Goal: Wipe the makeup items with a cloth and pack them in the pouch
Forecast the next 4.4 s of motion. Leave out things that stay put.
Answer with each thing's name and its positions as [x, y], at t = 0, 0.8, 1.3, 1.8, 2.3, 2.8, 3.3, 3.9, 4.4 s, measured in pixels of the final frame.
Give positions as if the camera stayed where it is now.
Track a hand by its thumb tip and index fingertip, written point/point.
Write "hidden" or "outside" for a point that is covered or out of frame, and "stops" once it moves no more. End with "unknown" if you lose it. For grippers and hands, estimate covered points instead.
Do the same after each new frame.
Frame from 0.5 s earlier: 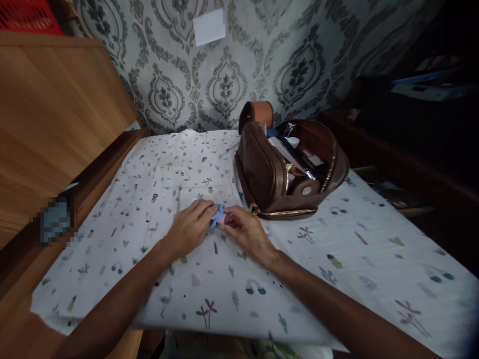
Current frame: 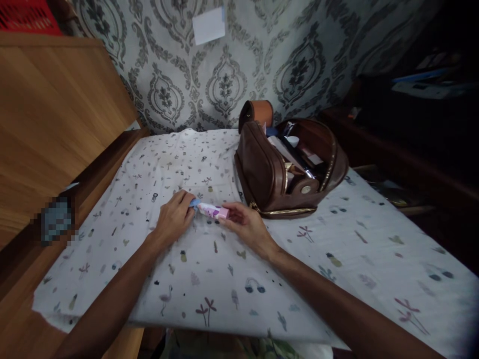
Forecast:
pink and white cream tube: [212, 210] [211, 214] [213, 218] [210, 213] [214, 202] [209, 217] [232, 203] [223, 213] [221, 216]
blue cloth: [194, 203] [198, 208] [207, 214] [187, 209] [183, 200] [192, 216] [207, 215] [196, 212] [192, 213]
left hand: [190, 205]/[196, 202] [192, 212]/[199, 209] [200, 216]/[212, 210] [191, 206]/[196, 203] [185, 190]/[188, 193] [195, 195]/[194, 208] [221, 220]/[214, 201] [208, 212]/[205, 204] [204, 203]/[198, 221]
right hand: [218, 219]/[219, 208] [219, 219]/[219, 213] [217, 223]/[214, 216] [220, 221]/[217, 211] [222, 211]/[222, 208] [210, 228]/[210, 226] [222, 213]/[224, 205] [225, 212]/[224, 207] [220, 219]/[217, 213]

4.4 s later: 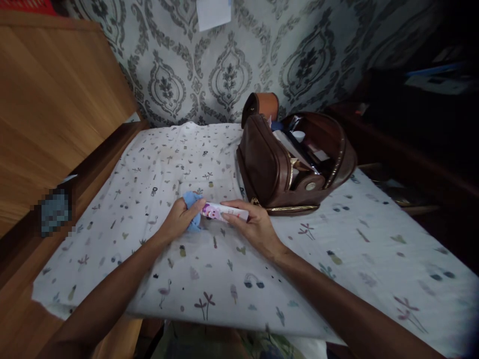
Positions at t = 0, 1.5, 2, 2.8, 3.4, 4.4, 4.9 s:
pink and white cream tube: [222, 211] [226, 206] [226, 208] [225, 211] [224, 211] [262, 211] [289, 226]
blue cloth: [192, 207] [194, 211] [194, 213] [194, 211] [193, 211] [226, 209] [262, 190]
left hand: [206, 198]/[199, 216] [209, 203]/[208, 199] [209, 205]/[206, 202] [210, 211]/[207, 202] [208, 210]/[207, 201] [224, 177]/[228, 191] [255, 200]/[263, 195]
right hand: [221, 214]/[219, 208] [229, 202]/[229, 200] [229, 202]/[229, 202] [225, 204]/[231, 205] [226, 201]/[230, 208] [290, 191]/[272, 219] [314, 213]/[279, 228]

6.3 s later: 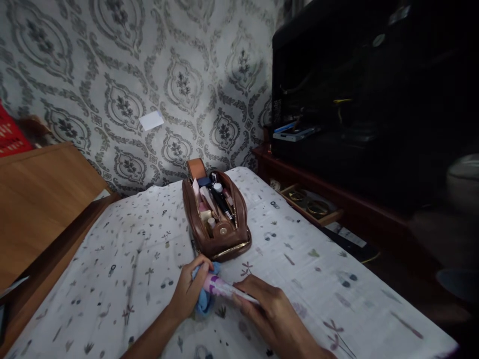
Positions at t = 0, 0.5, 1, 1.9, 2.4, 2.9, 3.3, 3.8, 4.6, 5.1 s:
pink and white cream tube: [228, 291] [225, 292] [226, 292] [235, 279] [252, 263] [268, 247] [274, 234] [271, 227] [208, 177] [200, 196]
blue cloth: [203, 294] [199, 295] [200, 294] [203, 288] [204, 288] [205, 283] [200, 236] [209, 253] [211, 257] [212, 258]
left hand: [208, 259]/[211, 274] [207, 262]/[211, 275] [205, 261]/[209, 274] [208, 258]/[212, 271] [213, 264]/[219, 278] [213, 270]/[218, 277] [204, 233]/[210, 212] [206, 245]/[215, 219] [211, 253]/[213, 223] [211, 253]/[215, 223]
right hand: [235, 292]/[231, 302] [232, 288]/[233, 301] [232, 293]/[229, 299] [243, 278]/[236, 285] unknown

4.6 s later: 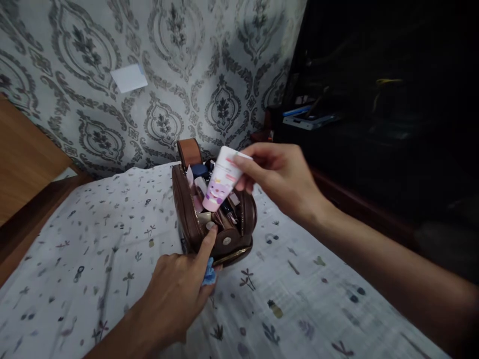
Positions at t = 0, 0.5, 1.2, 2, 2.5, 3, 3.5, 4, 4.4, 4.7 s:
pink and white cream tube: [223, 178] [198, 195] stops
blue cloth: [209, 273] [210, 274] [174, 245] [173, 239] [173, 238] [171, 232] [173, 214] [179, 212] [171, 214] [138, 226]
left hand: [208, 266]/[211, 227] [208, 266]/[214, 227] [183, 232]/[186, 217] [178, 223]/[180, 211] [179, 223]/[181, 210] [173, 211]/[174, 201] [176, 197]/[177, 183] [182, 194]/[181, 181] [171, 200]/[170, 185] [148, 226]/[146, 220]
right hand: [228, 158]/[233, 172] [200, 175]/[198, 184] [215, 164]/[209, 167] [204, 211]/[196, 192] [203, 198]/[204, 200] [202, 195]/[197, 183] [226, 161]/[223, 164] [204, 168]/[203, 169] [203, 173]/[204, 171] [204, 176]/[206, 171]

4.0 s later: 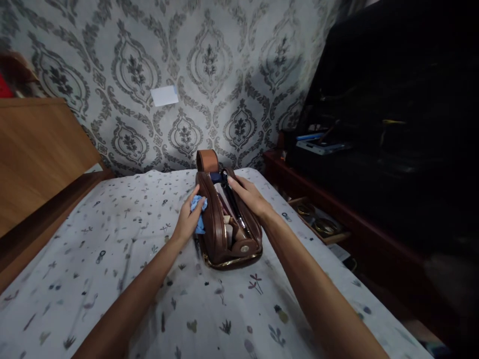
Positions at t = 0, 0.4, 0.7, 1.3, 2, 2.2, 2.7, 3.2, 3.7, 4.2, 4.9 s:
blue cloth: [198, 212] [191, 215] [156, 222] [145, 234] stops
left hand: [204, 196]/[202, 185] [194, 201]/[193, 188] [167, 222]/[164, 217] [198, 167]/[194, 175] [210, 151]/[205, 135] [217, 150]/[217, 140] [220, 165]/[226, 156] [223, 178]/[235, 160] [233, 207]/[248, 180] [232, 231]/[253, 224] [211, 198]/[218, 181]
right hand: [227, 176]/[223, 178] [225, 181]/[224, 180] [225, 183]/[226, 180] [228, 183]/[228, 174] [232, 182]/[231, 171] [232, 179]/[232, 168] [234, 181]/[236, 158] [241, 191]/[236, 175] [246, 215]/[244, 192] [247, 220]/[243, 199] [248, 219]/[251, 192]

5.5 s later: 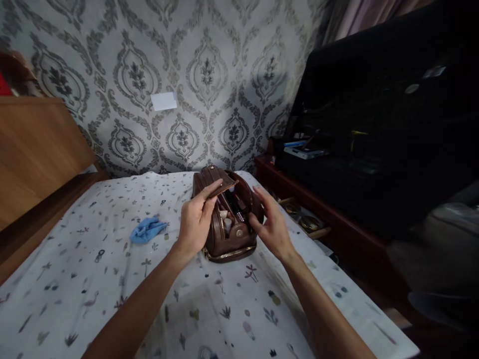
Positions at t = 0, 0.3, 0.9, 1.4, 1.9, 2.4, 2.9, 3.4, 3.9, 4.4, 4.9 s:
left hand: [215, 193]/[223, 181] [215, 193]/[223, 182] [215, 196]/[224, 184] [210, 192]/[218, 180] [210, 193]/[220, 182] [217, 206]/[233, 192] [225, 216]/[245, 207] [239, 230]/[243, 202] [237, 229]/[239, 199] [236, 233]/[235, 193] [212, 218]/[220, 185]
right hand: [251, 214]/[248, 188] [250, 209]/[241, 201] [243, 201]/[246, 201] [245, 189]/[248, 190] [243, 201]/[241, 196] [249, 203]/[244, 192] [257, 210]/[248, 217] [252, 217]/[248, 217] [240, 197]/[241, 184] [232, 195]/[236, 186] [213, 206]/[226, 185]

